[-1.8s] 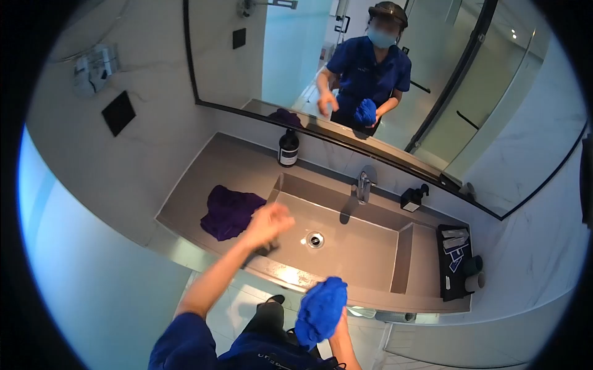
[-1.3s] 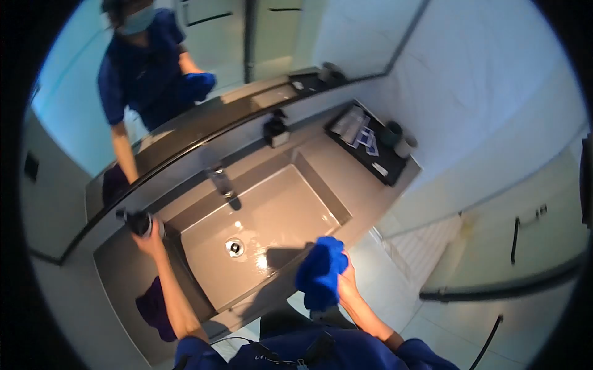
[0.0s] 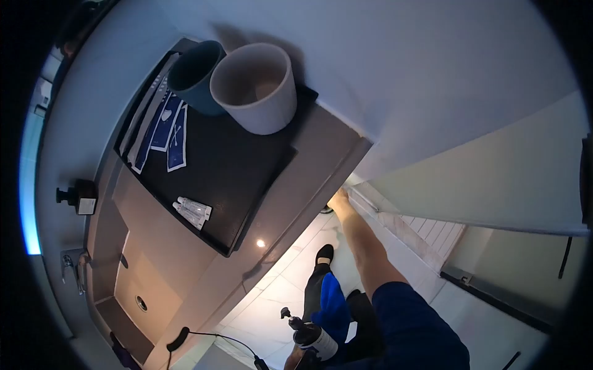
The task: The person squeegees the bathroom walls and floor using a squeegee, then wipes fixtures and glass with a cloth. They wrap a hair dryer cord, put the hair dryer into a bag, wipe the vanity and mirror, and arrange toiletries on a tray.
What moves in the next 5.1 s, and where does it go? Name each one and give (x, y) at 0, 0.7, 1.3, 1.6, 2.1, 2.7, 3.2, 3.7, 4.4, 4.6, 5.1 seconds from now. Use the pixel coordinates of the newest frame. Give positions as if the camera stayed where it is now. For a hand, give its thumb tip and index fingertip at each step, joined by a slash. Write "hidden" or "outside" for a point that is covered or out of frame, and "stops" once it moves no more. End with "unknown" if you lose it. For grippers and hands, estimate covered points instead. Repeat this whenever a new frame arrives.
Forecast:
blue cloth: (334, 310) (456, 306) (492, 225) (470, 220) (482, 189) (555, 104) hidden hidden hidden hidden hidden
pump bottle with blue label: (313, 339) (448, 322) (495, 258) (483, 241) (498, 215) (554, 87) (536, 26) hidden hidden hidden hidden
rolled gray mat: (327, 206) (447, 258) (420, 184) (379, 161) (383, 150) stops
left hand: (325, 341)/(322, 326) (451, 330)/(448, 317) (503, 269)/(489, 249) (493, 247)/(476, 238) (508, 218)/(488, 214) (560, 97)/(550, 81) unknown
right hand: (329, 193)/(330, 189) (466, 256)/(465, 258) (438, 181)/(437, 179) (395, 152)/(394, 152) (423, 144)/(417, 140) (558, 100)/(550, 94) unknown

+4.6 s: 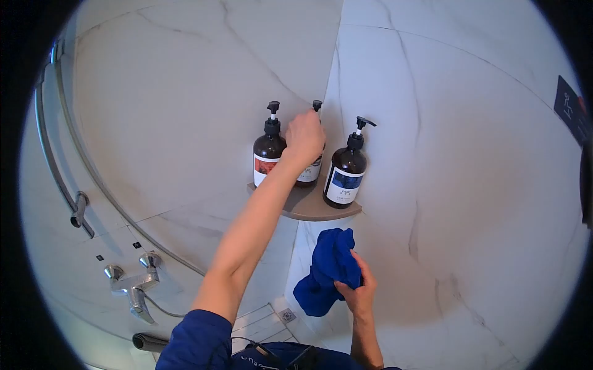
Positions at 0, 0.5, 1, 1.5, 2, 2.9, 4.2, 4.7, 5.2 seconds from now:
blue cloth: (328, 271) (321, 265) (318, 282) (274, 240) (254, 214) (336, 246) (160, 215) (50, 199) hidden
pump bottle with red label: (269, 157) (269, 157) (276, 159) (253, 248) (219, 156) (267, 167) stops
left hand: (322, 126)/(311, 120) (329, 122)/(316, 118) (281, 128)/(265, 115) (262, 236)/(254, 224) (221, 127)/(208, 118) (321, 149)/(317, 112) (114, 296)/(107, 289) (81, 258)/(78, 251) (48, 214)/(48, 209)
right hand: (335, 282)/(350, 253) (338, 261)/(340, 244) (329, 275)/(336, 259) (268, 253)/(278, 223) (254, 231)/(247, 212) (347, 238)/(366, 203) (146, 226)/(132, 222) (55, 179)/(40, 160) unknown

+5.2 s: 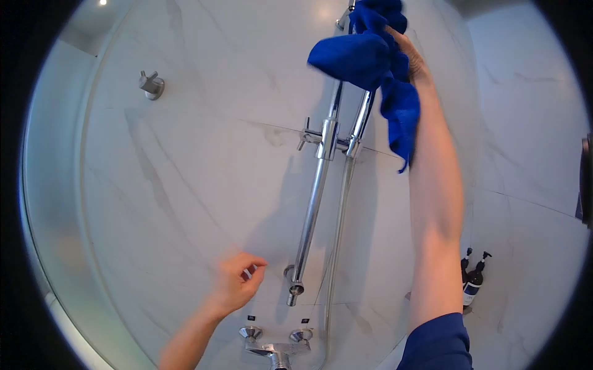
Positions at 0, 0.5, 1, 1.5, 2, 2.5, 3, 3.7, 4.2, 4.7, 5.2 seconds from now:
blue cloth: (375, 63) (368, 102) (333, 72) (331, 301) (259, 241) (298, 332) (230, 356) (273, 342) (300, 356) (238, 360) outside
left hand: (260, 270)/(263, 265) (288, 279)/(290, 274) (215, 292)/(218, 290) (185, 296)/(187, 294) (187, 296)/(188, 294) (188, 297)/(190, 296) (176, 352)/(179, 355) outside outside outside outside
right hand: (389, 37)/(387, 29) (341, 85)/(333, 53) (315, 38)/(311, 22) (344, 285)/(348, 271) (260, 249)/(266, 216) (298, 326)/(310, 316) (229, 355)/(223, 340) (266, 343)/(264, 329) (304, 341)/(307, 340) (233, 352)/(243, 349) outside/(288, 368)

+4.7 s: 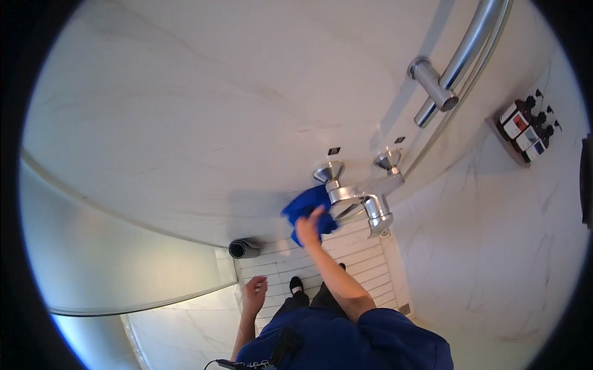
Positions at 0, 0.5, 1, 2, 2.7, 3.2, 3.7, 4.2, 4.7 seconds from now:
blue cloth: (309, 210) (382, 230) (353, 235) (412, 169) (385, 166) (283, 203) (247, 228) (376, 301) (410, 350)
left hand: (266, 282)/(267, 279) (283, 272)/(283, 269) (342, 228)/(338, 216) (366, 214)/(369, 203) (377, 182)/(382, 171) (282, 274)/(284, 268) (249, 275)/(252, 269) (362, 298)/(363, 296) outside
right hand: (302, 201)/(312, 191) (380, 241)/(393, 220) (338, 243)/(335, 228) (410, 181)/(408, 175) (402, 171)/(408, 156) (288, 207)/(279, 196) (276, 233)/(275, 215) (365, 311)/(382, 298) outside

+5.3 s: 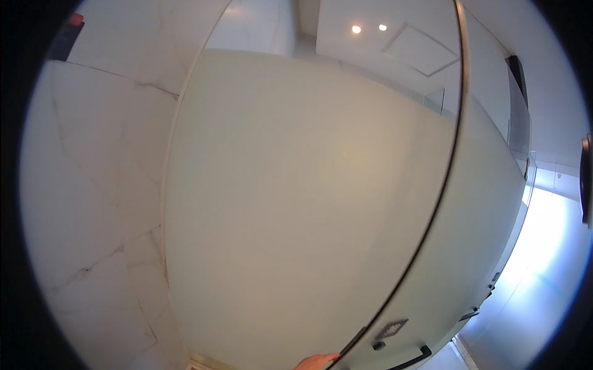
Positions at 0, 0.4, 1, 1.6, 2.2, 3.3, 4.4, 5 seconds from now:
blue cloth: outside (311, 315) (298, 59) (233, 92) (330, 34) hidden (349, 31) (462, 287)
frosted glass shower door: (473, 240) (563, 270) stops
left hand: outside/(336, 352) (312, 322)/(308, 309) (179, 190)/(177, 168) (170, 190)/(168, 172) (177, 189)/(175, 173) (340, 222)/(338, 201) (186, 183)/(179, 166) (320, 273)/(326, 260)
right hand: (304, 367)/(308, 353) (307, 338)/(340, 319) (307, 75)/(305, 61) (271, 75)/(255, 68) (345, 51)/(342, 40) (481, 95)/(483, 93) (315, 33)/(318, 26) (475, 279)/(478, 276)

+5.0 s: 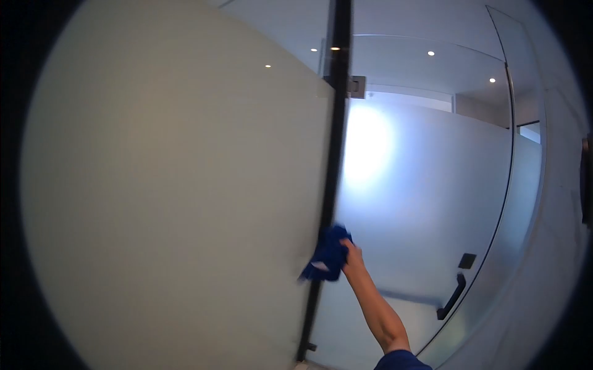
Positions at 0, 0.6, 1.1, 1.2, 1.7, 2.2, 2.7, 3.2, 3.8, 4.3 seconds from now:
blue cloth: (327, 255) (509, 120) (512, 108) (507, 98) (503, 70) (392, 119) (532, 243) (540, 134) (524, 120) (497, 137)
frosted glass shower door: (422, 199) (422, 199) (422, 199) (422, 199) (422, 199) (422, 199) (422, 199) (473, 164) (482, 153) (461, 168)
left hand: outside/(148, 365) (341, 224)/(341, 208) (341, 218)/(338, 206) (343, 215)/(341, 204) (344, 217)/(341, 208) (337, 218)/(332, 206) (448, 286)/(446, 282) (467, 290)/(462, 296) (466, 285)/(459, 292) (457, 277)/(454, 277)
right hand: (341, 240)/(340, 233) (502, 116)/(511, 109) (504, 115)/(511, 108) (490, 85)/(499, 80) (494, 75)/(503, 69) (403, 122)/(397, 115) (518, 245)/(526, 244) (526, 145)/(534, 136) (529, 176)/(528, 168) (492, 180)/(488, 171)

